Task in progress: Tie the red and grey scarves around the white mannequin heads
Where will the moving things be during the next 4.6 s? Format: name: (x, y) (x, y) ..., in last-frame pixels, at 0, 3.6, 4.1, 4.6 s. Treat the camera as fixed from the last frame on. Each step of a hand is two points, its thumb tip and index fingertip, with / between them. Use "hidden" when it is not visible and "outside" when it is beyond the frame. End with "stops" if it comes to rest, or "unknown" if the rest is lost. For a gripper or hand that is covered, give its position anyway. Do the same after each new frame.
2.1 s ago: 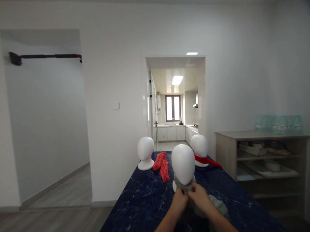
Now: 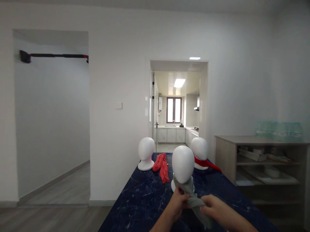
grey scarf: (192, 198) (223, 201) (240, 202) (217, 174)
white mannequin head: (183, 166) (186, 168) (206, 165) (219, 159)
left hand: (191, 197)/(187, 185) (186, 200)/(177, 178) (183, 193)/(175, 181) (183, 193)/(176, 183)

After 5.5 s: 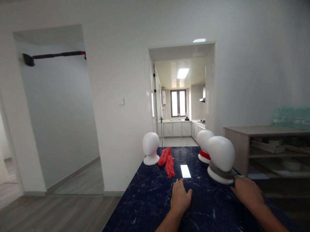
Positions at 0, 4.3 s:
white mannequin head: (151, 147) (183, 166)
right hand: (231, 187)/(233, 185) (197, 173)/(195, 172)

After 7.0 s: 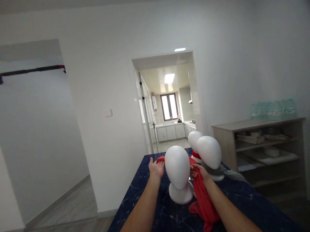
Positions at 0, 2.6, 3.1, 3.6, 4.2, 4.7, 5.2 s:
coral red scarf: (201, 195) (183, 196) (184, 194) (183, 192) (181, 193) (179, 193) (178, 196)
right hand: (191, 165)/(194, 169) (185, 196)/(178, 195) (181, 199)/(178, 190) unknown

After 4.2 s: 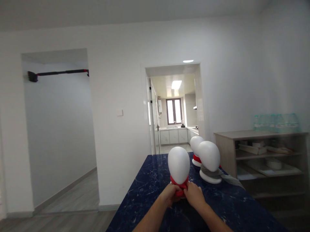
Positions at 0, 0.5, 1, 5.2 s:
coral red scarf: (181, 189) (179, 189) (178, 191) (244, 204)
left hand: (183, 191)/(182, 186) (177, 195)/(178, 190) (180, 194)/(181, 186) (185, 199)/(184, 188)

